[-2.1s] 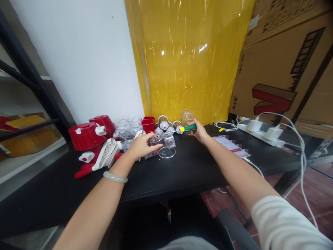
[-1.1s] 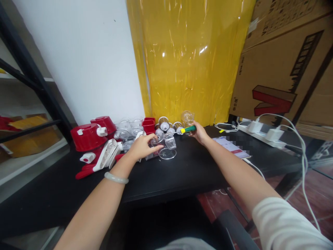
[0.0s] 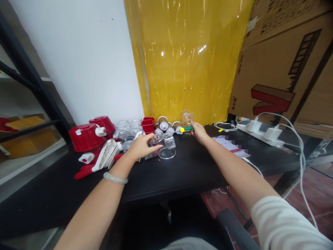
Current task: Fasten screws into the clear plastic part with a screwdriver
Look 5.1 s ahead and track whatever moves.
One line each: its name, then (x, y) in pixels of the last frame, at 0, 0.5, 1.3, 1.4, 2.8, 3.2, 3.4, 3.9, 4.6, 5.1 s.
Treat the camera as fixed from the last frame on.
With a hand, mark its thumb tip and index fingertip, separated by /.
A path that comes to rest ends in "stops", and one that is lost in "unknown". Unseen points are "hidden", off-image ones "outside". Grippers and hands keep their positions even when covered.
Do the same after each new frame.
green and yellow screwdriver: (184, 130) (186, 130) (184, 130) (185, 130) (185, 129) (185, 129) (186, 129) (190, 128) (183, 140) (183, 141)
left hand: (162, 146)/(157, 141) (162, 146)/(157, 141) (162, 146)/(157, 141) (162, 146)/(157, 141) (162, 147)/(157, 141) (162, 146)/(157, 141) (162, 146)/(157, 141) (159, 144)/(154, 139) (157, 142)/(151, 138) (159, 144)/(154, 139)
right hand: (189, 120)/(191, 127) (191, 121)/(192, 126) (192, 120)/(192, 124) (190, 119)/(191, 126) (191, 120)/(191, 125) (191, 121)/(191, 125) (192, 122)/(192, 125) (197, 122)/(197, 124) (188, 131)/(189, 133) (188, 131)/(189, 134)

